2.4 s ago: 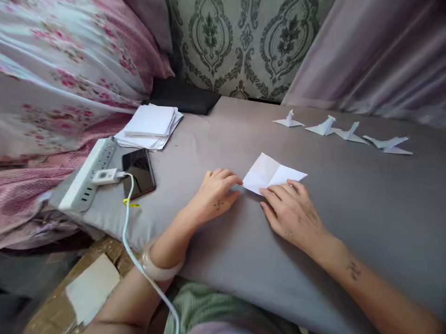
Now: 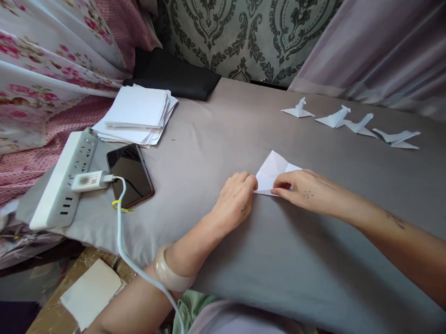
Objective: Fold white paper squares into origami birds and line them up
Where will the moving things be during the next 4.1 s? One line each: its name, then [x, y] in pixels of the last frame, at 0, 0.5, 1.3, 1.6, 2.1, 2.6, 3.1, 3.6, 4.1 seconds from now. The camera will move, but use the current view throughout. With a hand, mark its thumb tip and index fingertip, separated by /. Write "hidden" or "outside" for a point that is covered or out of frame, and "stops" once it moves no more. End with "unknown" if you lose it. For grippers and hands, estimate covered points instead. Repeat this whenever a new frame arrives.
left hand: [249, 189]/[255, 192] [250, 196]/[264, 199] [258, 197]/[264, 198] [257, 197]/[267, 197] [251, 194]/[267, 195] [249, 189]/[256, 191] stops
right hand: [275, 190]/[279, 197] [280, 186]/[282, 195] [278, 196]/[284, 190] [295, 193]/[282, 182] [273, 192]/[260, 192] [269, 197]/[271, 193] [267, 196]/[265, 197] [261, 194]/[264, 193] [258, 193]/[263, 194]

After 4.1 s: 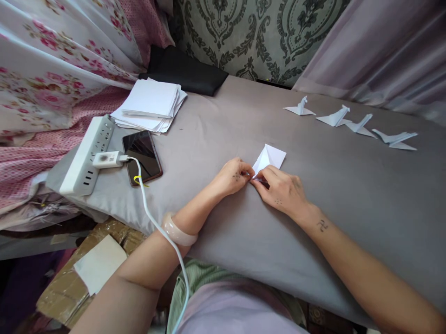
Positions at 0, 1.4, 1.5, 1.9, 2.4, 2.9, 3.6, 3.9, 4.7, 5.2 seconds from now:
partly folded white paper square: [268, 161] [270, 160] [270, 160] [271, 161] [271, 160] [270, 160] [271, 162] [271, 164] [282, 159] [274, 157]
left hand: [248, 176]/[254, 179] [251, 176]/[249, 178] [252, 179]/[250, 178] [248, 177]/[252, 175] [247, 178]/[249, 181] [247, 177]/[247, 179] [250, 177]/[248, 179] [251, 177]/[248, 179] [263, 184]/[279, 182] [251, 177]/[260, 173]
right hand: [255, 180]/[260, 181] [265, 185]/[255, 182] [265, 185]/[255, 181] [263, 182]/[256, 175] [262, 179]/[256, 178] [258, 178]/[254, 178] [259, 191]/[253, 181] [267, 193]/[262, 183] [286, 184]/[315, 161] [279, 193]/[263, 172]

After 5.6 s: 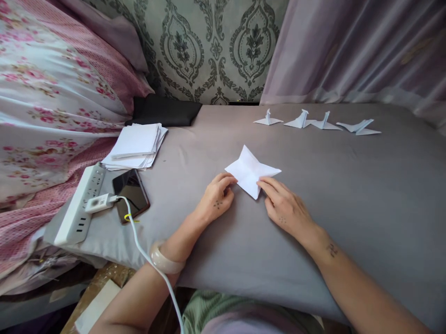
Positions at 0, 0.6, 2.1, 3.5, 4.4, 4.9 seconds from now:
partly folded white paper square: [249, 172] [247, 171] [248, 167] [248, 165] [244, 169] [258, 180]
left hand: [228, 191]/[239, 184] [249, 188]/[251, 186] [255, 181]/[249, 184] [251, 181]/[250, 180] [243, 184]/[244, 186] [249, 193]/[250, 193]
right hand: [271, 196]/[255, 184] [273, 190]/[258, 175] [268, 189]/[266, 193] [256, 195]/[252, 184] [278, 199]/[272, 204] [263, 200]/[259, 185]

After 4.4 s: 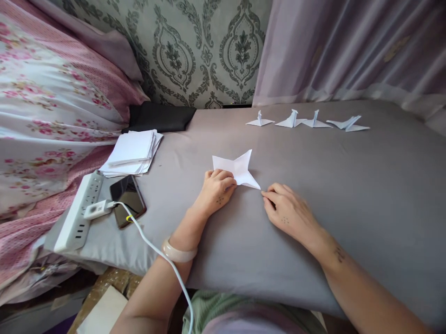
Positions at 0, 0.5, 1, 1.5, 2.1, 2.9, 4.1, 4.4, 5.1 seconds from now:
partly folded white paper square: [236, 170] [248, 180] [244, 177] [241, 176] [238, 176] [239, 177] [234, 175] [234, 177] [233, 179]
left hand: [236, 184]/[236, 186] [241, 193]/[242, 193] [226, 197]/[225, 191] [226, 195]/[226, 194] [223, 190]/[225, 193] [230, 199]/[231, 202] [233, 205]/[236, 195] [231, 207]/[235, 198] [218, 196]/[224, 189]
right hand: [269, 198]/[264, 202] [253, 199]/[250, 185] [243, 197]/[241, 198] [241, 191]/[244, 198] [242, 188]/[247, 192] [240, 174]/[240, 172] [231, 186]/[237, 194] [228, 188]/[228, 192] [232, 190]/[223, 192]

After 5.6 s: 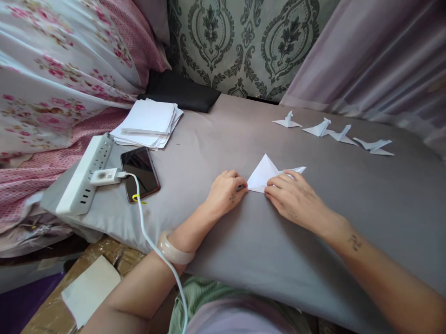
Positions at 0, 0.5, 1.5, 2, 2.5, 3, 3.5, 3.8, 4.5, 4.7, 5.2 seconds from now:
partly folded white paper square: [269, 177] [268, 174] [267, 172] [265, 172] [265, 172] [273, 175] [269, 174] [270, 169] [268, 160] [269, 160] [264, 166]
left hand: [247, 189]/[247, 189] [246, 185]/[245, 188] [249, 191]/[249, 195] [237, 196]/[243, 188] [250, 190]/[247, 190] [250, 187]/[256, 191] [233, 179]/[247, 171] [234, 181]/[251, 169] [256, 177]/[258, 176] [259, 177]/[259, 178] [260, 183]/[258, 187]
right hand: [271, 192]/[269, 197] [264, 190]/[270, 197] [259, 185]/[265, 188] [260, 185]/[265, 186] [263, 187]/[264, 187] [291, 188]/[285, 176] [285, 193]/[270, 180] [299, 186]/[284, 181] [272, 190]/[268, 177] [276, 185]/[269, 185] [279, 189]/[273, 193]

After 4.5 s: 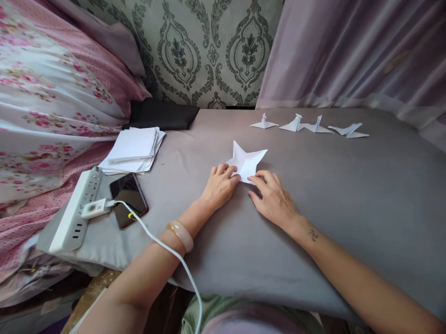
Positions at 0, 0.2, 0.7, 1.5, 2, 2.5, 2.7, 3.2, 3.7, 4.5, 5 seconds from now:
partly folded white paper square: [245, 164] [246, 164] [243, 171] [244, 169] [246, 170] [244, 172] [245, 169] [250, 183] [242, 183] [246, 184] [252, 182]
left hand: [237, 182]/[240, 180] [240, 182]/[241, 183] [241, 187]/[241, 191] [243, 182]/[240, 185] [240, 183]/[239, 185] [238, 184]/[238, 185] [241, 183]/[241, 184] [239, 196]/[239, 182] [221, 186]/[222, 183] [226, 187]/[234, 186] [232, 189]/[233, 191]
right hand: [252, 192]/[247, 180] [256, 186]/[252, 187] [260, 190]/[257, 194] [259, 195]/[244, 187] [268, 198]/[256, 197] [286, 187]/[274, 186] [282, 188]/[262, 174] [265, 196]/[245, 195] [251, 194]/[236, 196] [263, 192]/[250, 195] [254, 198]/[257, 201]

